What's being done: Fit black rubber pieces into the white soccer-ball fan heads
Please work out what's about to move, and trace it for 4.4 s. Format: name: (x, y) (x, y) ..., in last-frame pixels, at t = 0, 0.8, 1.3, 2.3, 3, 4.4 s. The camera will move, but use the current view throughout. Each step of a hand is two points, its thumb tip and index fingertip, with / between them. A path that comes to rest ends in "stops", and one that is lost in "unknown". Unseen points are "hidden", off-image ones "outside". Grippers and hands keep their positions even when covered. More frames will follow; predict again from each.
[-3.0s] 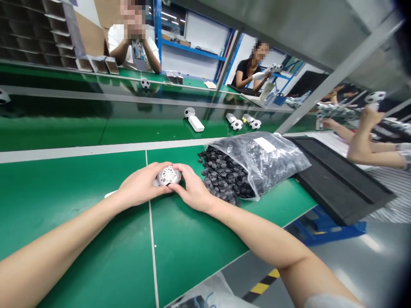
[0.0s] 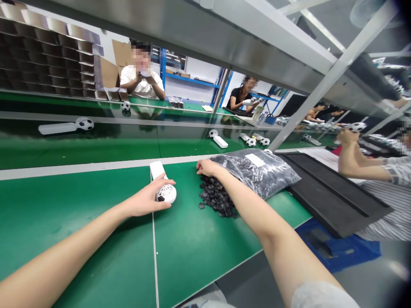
black rubber piece: hidden hidden (183, 176) (167, 194) (165, 197) (153, 194)
left hand: (171, 205)/(175, 184) (171, 206)/(174, 185) (163, 206)/(174, 183) (167, 206)/(174, 187) (169, 204)/(173, 189) (162, 198)/(166, 182)
right hand: (196, 171)/(197, 170) (181, 174)/(181, 175) (185, 176)/(180, 174) (168, 201)/(169, 195) (205, 177)/(198, 177) (172, 190)/(171, 190)

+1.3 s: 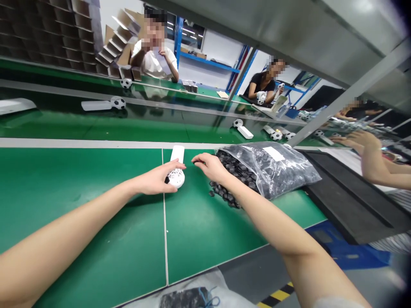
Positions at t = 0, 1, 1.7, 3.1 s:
black rubber piece: (195, 163) (179, 178) (176, 181) (165, 176)
right hand: (196, 162)/(192, 160) (179, 185)/(181, 179) (216, 166)/(209, 165) (184, 174)/(182, 175)

